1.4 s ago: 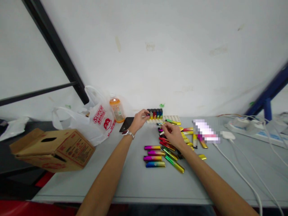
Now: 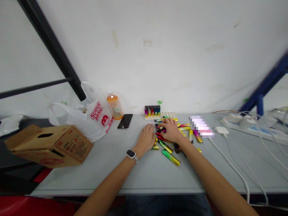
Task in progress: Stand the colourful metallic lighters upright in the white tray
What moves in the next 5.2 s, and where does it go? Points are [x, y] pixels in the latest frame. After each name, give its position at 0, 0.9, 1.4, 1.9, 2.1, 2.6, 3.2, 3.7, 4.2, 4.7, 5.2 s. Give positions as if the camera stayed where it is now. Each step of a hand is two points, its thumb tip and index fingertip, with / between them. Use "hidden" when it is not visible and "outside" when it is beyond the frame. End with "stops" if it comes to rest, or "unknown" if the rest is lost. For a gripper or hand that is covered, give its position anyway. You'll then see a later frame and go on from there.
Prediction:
gold metallic lighter: hidden [153, 123] [150, 125] [149, 124] [147, 120] [146, 113] stops
green and gold lighter: hidden hidden [156, 124] [156, 124] [156, 124] [156, 124] [156, 124] [156, 124] [154, 124] [160, 122] [163, 124]
blue and gold lighter: [154, 148] [149, 145] stops
left hand: [154, 133]/[156, 127] [153, 115]/[157, 126] [153, 120]/[152, 128] [149, 118]/[151, 122] [150, 120]/[149, 119] [148, 114]/[149, 111] [147, 113]/[148, 111] [144, 115]/[149, 110] [143, 119]/[146, 108] [146, 122]/[149, 118] [151, 125]/[155, 125]
right hand: [163, 131]/[159, 128] [160, 121]/[159, 113] [163, 121]/[160, 121] [162, 122]/[159, 122] [162, 122]/[160, 122] [161, 123]/[159, 123] [161, 123]/[158, 124] [161, 125]/[158, 125] [155, 126]/[153, 123] [161, 114]/[161, 113] [163, 116]/[162, 128]

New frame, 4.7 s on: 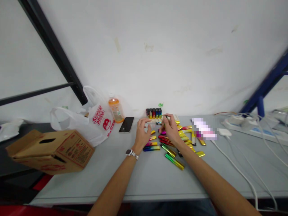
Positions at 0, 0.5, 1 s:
left hand: [149, 125]/[151, 121] [154, 128]/[157, 128] [155, 129]/[158, 129]
right hand: [164, 117]/[163, 116] [166, 119]/[165, 131] [169, 118]/[166, 131]

